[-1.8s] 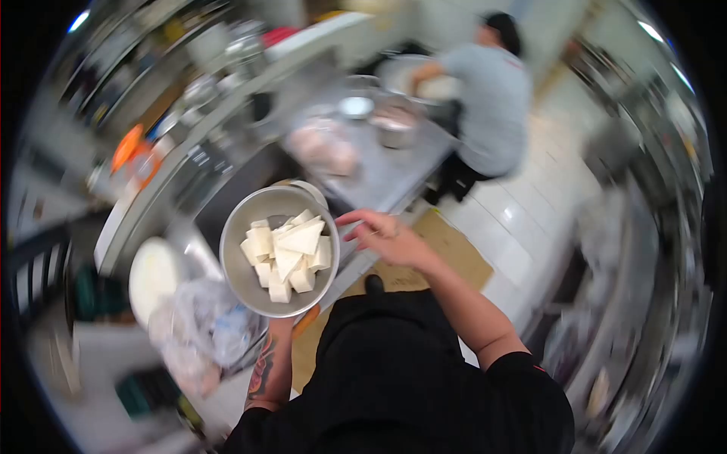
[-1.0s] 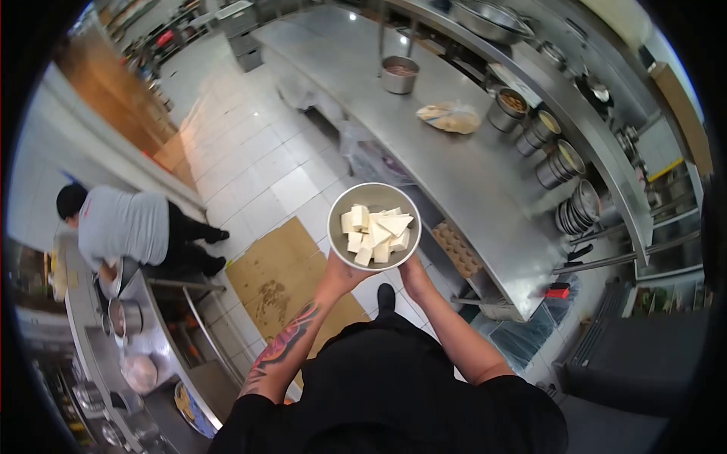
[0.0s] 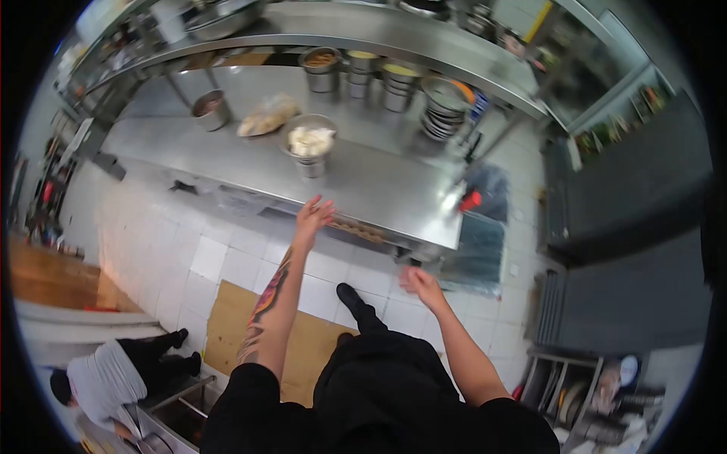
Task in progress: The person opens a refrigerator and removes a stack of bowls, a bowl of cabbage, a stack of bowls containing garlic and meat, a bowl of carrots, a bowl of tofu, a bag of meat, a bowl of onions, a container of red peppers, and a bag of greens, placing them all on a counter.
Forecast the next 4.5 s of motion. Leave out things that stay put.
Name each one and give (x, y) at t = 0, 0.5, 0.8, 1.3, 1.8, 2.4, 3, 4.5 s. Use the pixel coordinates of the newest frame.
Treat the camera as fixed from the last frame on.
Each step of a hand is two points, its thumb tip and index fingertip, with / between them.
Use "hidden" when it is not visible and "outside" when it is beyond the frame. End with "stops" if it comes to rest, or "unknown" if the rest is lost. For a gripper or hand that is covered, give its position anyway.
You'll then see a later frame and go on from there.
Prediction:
left hand: (326, 205)/(321, 195) (471, 307)/(473, 300) (493, 278)/(491, 274) (540, 212)/(538, 208) (590, 151)/(591, 141) (573, 110)/(574, 110) (592, 110)/(594, 112) (600, 100)/(604, 99)
right hand: (410, 270)/(403, 267) (503, 369)/(499, 366) (549, 306)/(547, 299) (594, 213)/(591, 212) (598, 174)/(598, 175) (580, 113)/(578, 114) (605, 118)/(603, 119) (613, 83)/(617, 82)

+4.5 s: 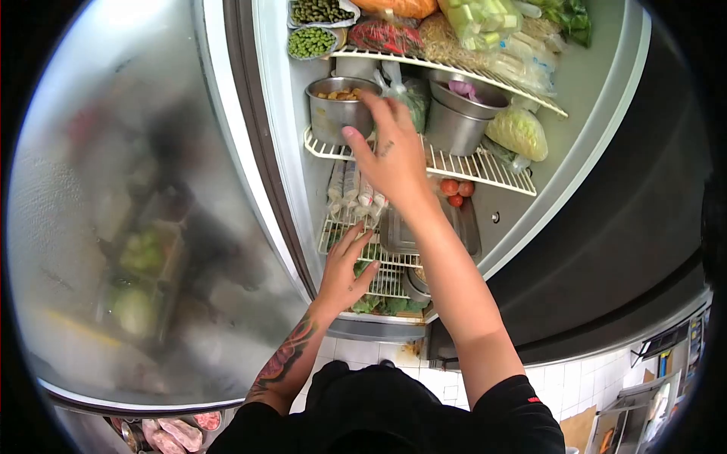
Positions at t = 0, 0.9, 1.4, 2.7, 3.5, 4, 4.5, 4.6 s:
small steel pot of brown slices: (341, 108) (335, 229) (346, 250) (362, 209) (433, 408) outside hidden hidden
steel bowl of red onions stacked on a pot: (461, 111) (461, 111) (448, 114) (435, 130) (502, 414) outside hidden hidden
left hand: (375, 261)/(370, 229) (378, 265)/(292, 199) (372, 287)/(303, 217) (403, 241)/(322, 179) outside/(420, 381) outside unknown
right hand: (359, 125)/(372, 95) (366, 264)/(378, 233) (467, 116)/(482, 108) (432, 166)/(509, 120) outside/(539, 429) outside unknown

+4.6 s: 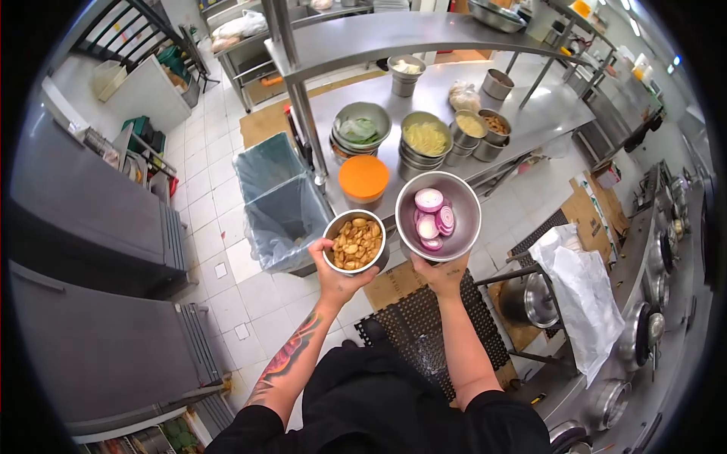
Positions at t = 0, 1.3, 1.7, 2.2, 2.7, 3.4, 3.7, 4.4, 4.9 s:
small steel pot of brown slices: (356, 243) (419, 172) (417, 157) (417, 157) hidden hidden hidden hidden hidden
steel bowl of red onions stacked on a pot: (437, 217) (460, 151) (455, 141) (455, 141) hidden hidden hidden hidden hidden
left hand: (376, 266)/(332, 242) (439, 180)/(409, 158) (429, 211)/(403, 189) (300, 433)/(291, 436) outside outside outside unknown
right hand: (415, 250)/(445, 219) (452, 167)/(475, 143) (452, 172)/(471, 160) (321, 322)/(311, 315) (231, 380)/(220, 379) unknown

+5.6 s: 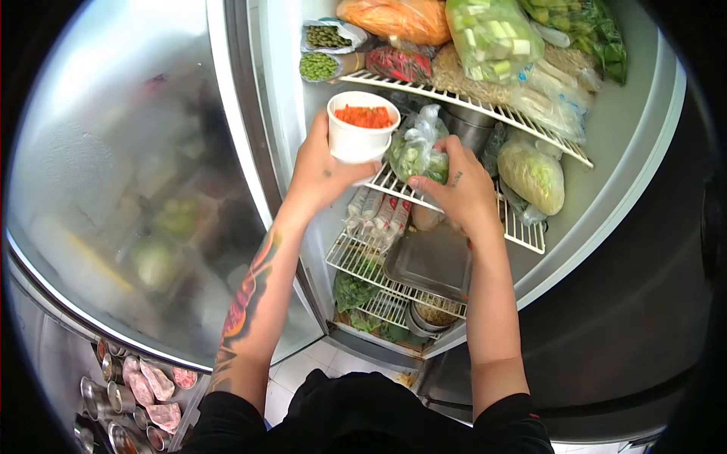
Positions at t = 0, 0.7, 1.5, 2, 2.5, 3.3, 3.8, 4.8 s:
small bag of chopped greens: (418, 149) (369, 118) stops
stacked white cups of diced red vegetables: (362, 127) (304, 248) (287, 277) (350, 252) (363, 238) stops
stacked steel pots of red pepper chunks: (468, 127) (463, 124) (444, 156) (445, 193) (403, 310) (344, 319) (339, 301) (306, 319)
white lidded tub: hidden hidden (442, 113) (454, 152) (416, 279) (323, 290) (335, 275) (395, 142)
left hand: (377, 162)/(349, 109) (316, 282)/(302, 229) (295, 307)/(291, 260) (362, 274)/(343, 237) (356, 277)/(328, 240) (345, 337)/(313, 265) (338, 338)/(303, 263) (315, 344)/(284, 302)
right hand: (419, 169)/(443, 145) (442, 123)/(490, 104) (413, 144)/(463, 135) (422, 203)/(480, 196) (387, 330)/(432, 312) (321, 325)/(334, 262) (323, 310)/(353, 253) (350, 257)/(388, 235)

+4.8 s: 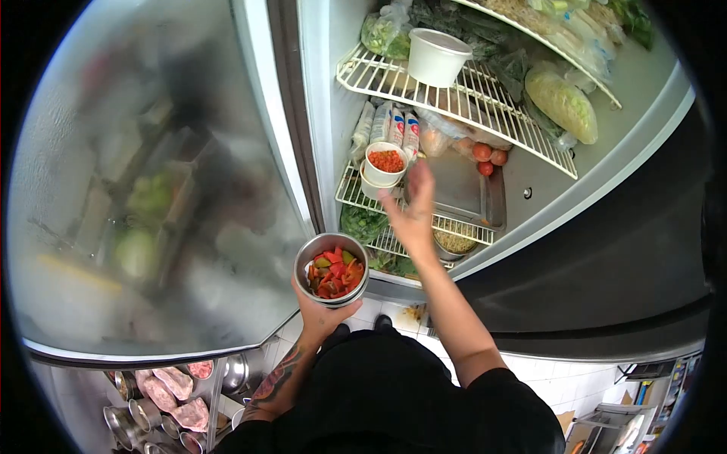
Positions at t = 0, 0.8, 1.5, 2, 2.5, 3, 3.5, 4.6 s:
stacked white cups of diced red vegetables: (384, 168) (394, 216) outside outside outside outside outside hidden
stacked steel pots of red pepper chunks: (333, 270) (363, 307) (423, 443) outside outside outside outside hidden
bag of pale cabbage: (561, 103) (561, 103) (561, 103) hidden hidden hidden hidden outside
left hand: (358, 297)/(309, 256) (408, 345)/(367, 298) outside/(438, 451) outside outside outside outside outside
right hand: (382, 189)/(422, 159) (376, 234)/(426, 198) outside outside outside outside outside (426, 415)/(435, 404)

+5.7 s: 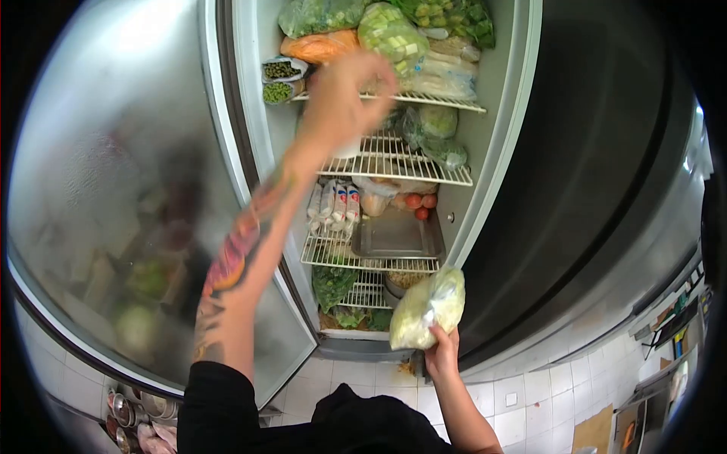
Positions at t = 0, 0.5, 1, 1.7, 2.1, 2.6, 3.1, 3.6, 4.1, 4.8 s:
small bag of chopped greens: (306, 131) (306, 131) (306, 131) (306, 131) (306, 131) (306, 131) (306, 131) (306, 131) (306, 131) (320, 184)
white lidded tub: (348, 146) (348, 146) (348, 146) (348, 146) (348, 146) (348, 146) (348, 146) (327, 144) (350, 134) (350, 134)
bag of pale cabbage: (427, 309) (441, 368) (432, 363) (419, 355) (433, 360) (425, 357) (403, 337) (402, 340) (410, 346) (408, 316)
large bag of green vegetables: (320, 15) hidden hidden (306, 51) (314, 35) (321, 24) (328, 16) (298, 43) stops
left hand: (393, 90)/(389, 78) (328, 26)/(319, 6) unknown
right hand: (434, 321)/(442, 305) (445, 378)/(450, 366) unknown

